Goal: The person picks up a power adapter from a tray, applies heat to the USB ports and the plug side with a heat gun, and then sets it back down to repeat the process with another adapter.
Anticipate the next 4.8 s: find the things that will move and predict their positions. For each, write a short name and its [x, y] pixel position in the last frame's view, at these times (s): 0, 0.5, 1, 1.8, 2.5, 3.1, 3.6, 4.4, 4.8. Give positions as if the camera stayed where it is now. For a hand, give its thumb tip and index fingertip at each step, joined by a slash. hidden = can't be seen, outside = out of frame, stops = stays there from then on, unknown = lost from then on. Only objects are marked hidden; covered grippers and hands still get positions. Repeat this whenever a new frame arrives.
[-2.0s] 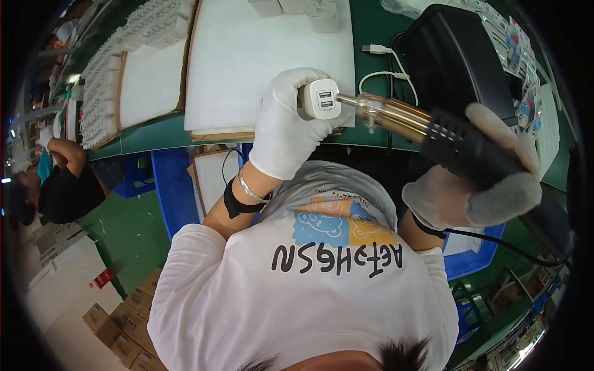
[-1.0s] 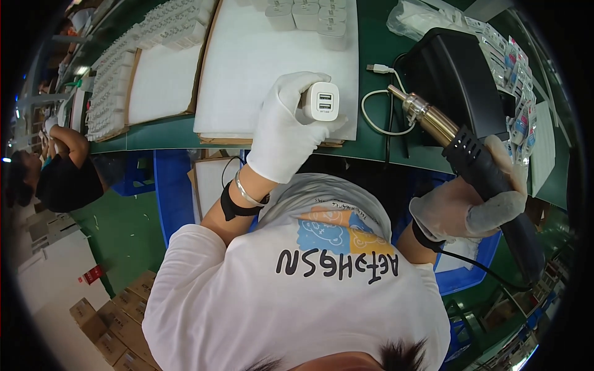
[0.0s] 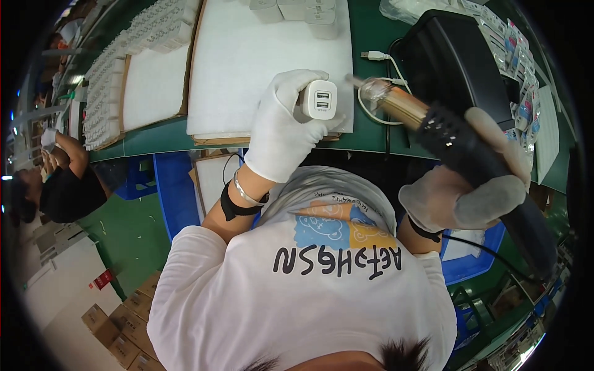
black heat gun with metal nozzle: [461, 151] [467, 156] [471, 160] [469, 158] [465, 160] [465, 158] [466, 155] [459, 153] [461, 153]
white dual-USB power adapter: [320, 99] [259, 70] [269, 65] [281, 76] [286, 80] [286, 80] [285, 79] [266, 73] [259, 72]
left hand: [327, 120]/[321, 79] [279, 81]/[270, 48] [295, 82]/[281, 58] [308, 92]/[292, 56] [315, 98]/[297, 60] [320, 98]/[301, 61] [319, 97]/[297, 59] [295, 83]/[270, 53] [280, 81]/[258, 53]
right hand: [521, 180]/[505, 123] [513, 191]/[488, 141] [509, 188]/[487, 137] [515, 189]/[492, 144] [510, 195]/[488, 145] [506, 192]/[486, 143] [502, 188]/[488, 140] [501, 183]/[482, 141] [499, 179]/[478, 143]

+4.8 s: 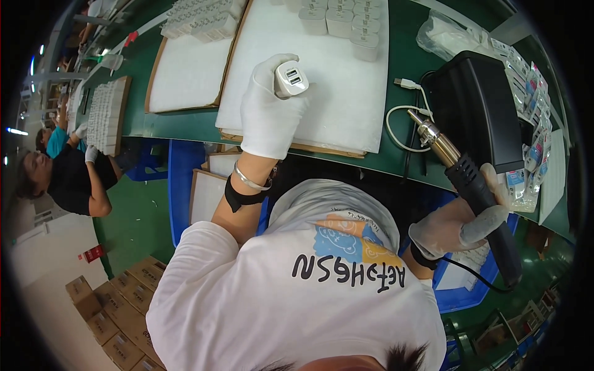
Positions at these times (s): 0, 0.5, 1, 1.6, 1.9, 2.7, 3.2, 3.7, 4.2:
white dual-USB power adapter: [291, 79] [292, 82] [296, 85] [299, 88] [302, 94] [301, 91] [314, 95] [306, 102] [314, 99]
left hand: [310, 91]/[293, 60] [323, 96]/[299, 62] [328, 101]/[304, 66] [276, 73]/[314, 71] [272, 71]/[324, 77] [338, 108]/[305, 68] [336, 107]/[311, 76] [339, 107]/[318, 84] [344, 113]/[317, 79]
right hand: [503, 212]/[488, 177] [504, 215]/[488, 176] [505, 218]/[489, 176] [506, 220]/[491, 177] [508, 225]/[495, 180] [507, 224]/[495, 178] [508, 226]/[495, 177] [509, 216]/[490, 180] [512, 218]/[492, 183]

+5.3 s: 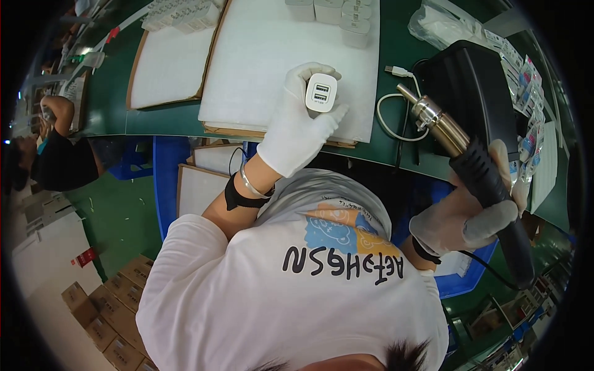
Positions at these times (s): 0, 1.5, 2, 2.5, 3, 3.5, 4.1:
black heat gun with metal nozzle: [481, 173] [485, 186] [484, 185] [481, 182] [480, 184] [453, 179] [447, 157]
white dual-USB power adapter: hidden [301, 67] [317, 78] [315, 80] [308, 80] [313, 86] [320, 94]
right hand: [513, 212]/[516, 165] [510, 221]/[505, 176] [511, 216]/[503, 170] [511, 214]/[494, 171] [509, 215]/[495, 171] [476, 201]/[502, 173] [481, 182]/[504, 151]

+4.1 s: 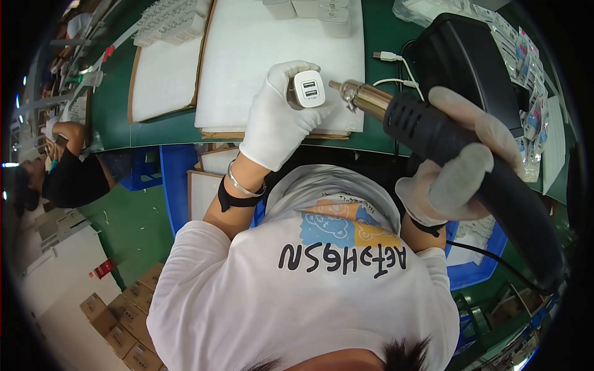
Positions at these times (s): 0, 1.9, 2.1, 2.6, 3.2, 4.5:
black heat gun with metal nozzle: [441, 139] [487, 158] [492, 148] [513, 153] [413, 131] [464, 121]
white dual-USB power adapter: [308, 89] [302, 72] [307, 82] [313, 99] [345, 112] [303, 51]
left hand: [334, 106]/[313, 72] [317, 101]/[293, 41] [316, 117]/[306, 56] [330, 130]/[318, 66] [352, 147]/[358, 84] [322, 87]/[302, 10]
right hand: [480, 163]/[503, 126] [522, 200]/[515, 142] [527, 196]/[519, 137] [489, 177]/[516, 141] [358, 169]/[410, 114] [437, 148]/[464, 92]

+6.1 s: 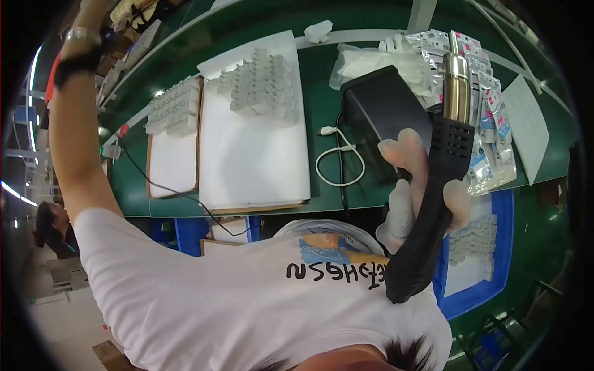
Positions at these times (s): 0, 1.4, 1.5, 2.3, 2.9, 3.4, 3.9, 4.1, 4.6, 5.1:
black heat gun with metal nozzle: [445, 172] [443, 175] [440, 178] [396, 223] [386, 218] [383, 216] [389, 202] [379, 208] [378, 210] [367, 203]
white dual-USB power adapter: hidden [269, 165] [272, 169] [288, 179] [289, 178] [290, 178] [272, 182] [276, 182] stops
right hand: [445, 187]/[426, 142] [468, 223]/[468, 163] [473, 223]/[470, 164] [470, 246]/[473, 197] [460, 249]/[476, 207] [447, 248]/[469, 215] [401, 219]/[420, 190] [409, 205]/[416, 162] [409, 205]/[423, 170] [395, 199]/[415, 165]

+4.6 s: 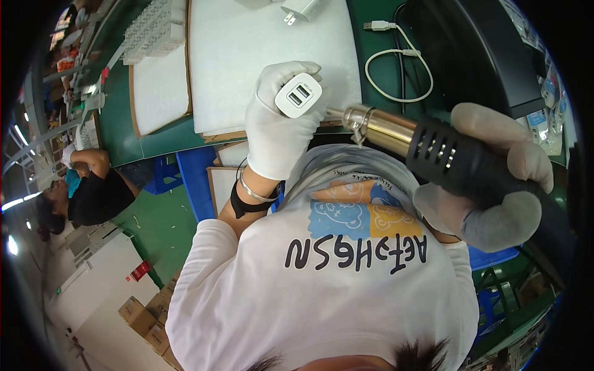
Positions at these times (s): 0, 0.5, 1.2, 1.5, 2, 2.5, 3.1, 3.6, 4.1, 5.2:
black heat gun with metal nozzle: [464, 165] [457, 154] [466, 158] [461, 166] [464, 163] [459, 158] [462, 146] [467, 145] [503, 143] [495, 162]
white dual-USB power adapter: [298, 96] [301, 96] [299, 97] [300, 97] [297, 96] [300, 98] [302, 100] [297, 97] [308, 82] [243, 83]
left hand: [324, 97]/[312, 72] [319, 105]/[313, 73] [321, 102]/[311, 73] [321, 100]/[310, 72] [319, 101]/[308, 72] [321, 107]/[310, 74] [322, 107]/[313, 76] [324, 104]/[306, 70] [263, 65]/[318, 55] [256, 97]/[225, 62]
right hand: [507, 174]/[538, 136] [496, 161]/[537, 127] [468, 172]/[513, 139] [465, 175]/[524, 153] [482, 189]/[526, 142] [484, 161]/[505, 145] [441, 134]/[497, 112] [517, 168]/[536, 139] [546, 196]/[546, 137] [538, 216]/[528, 143]

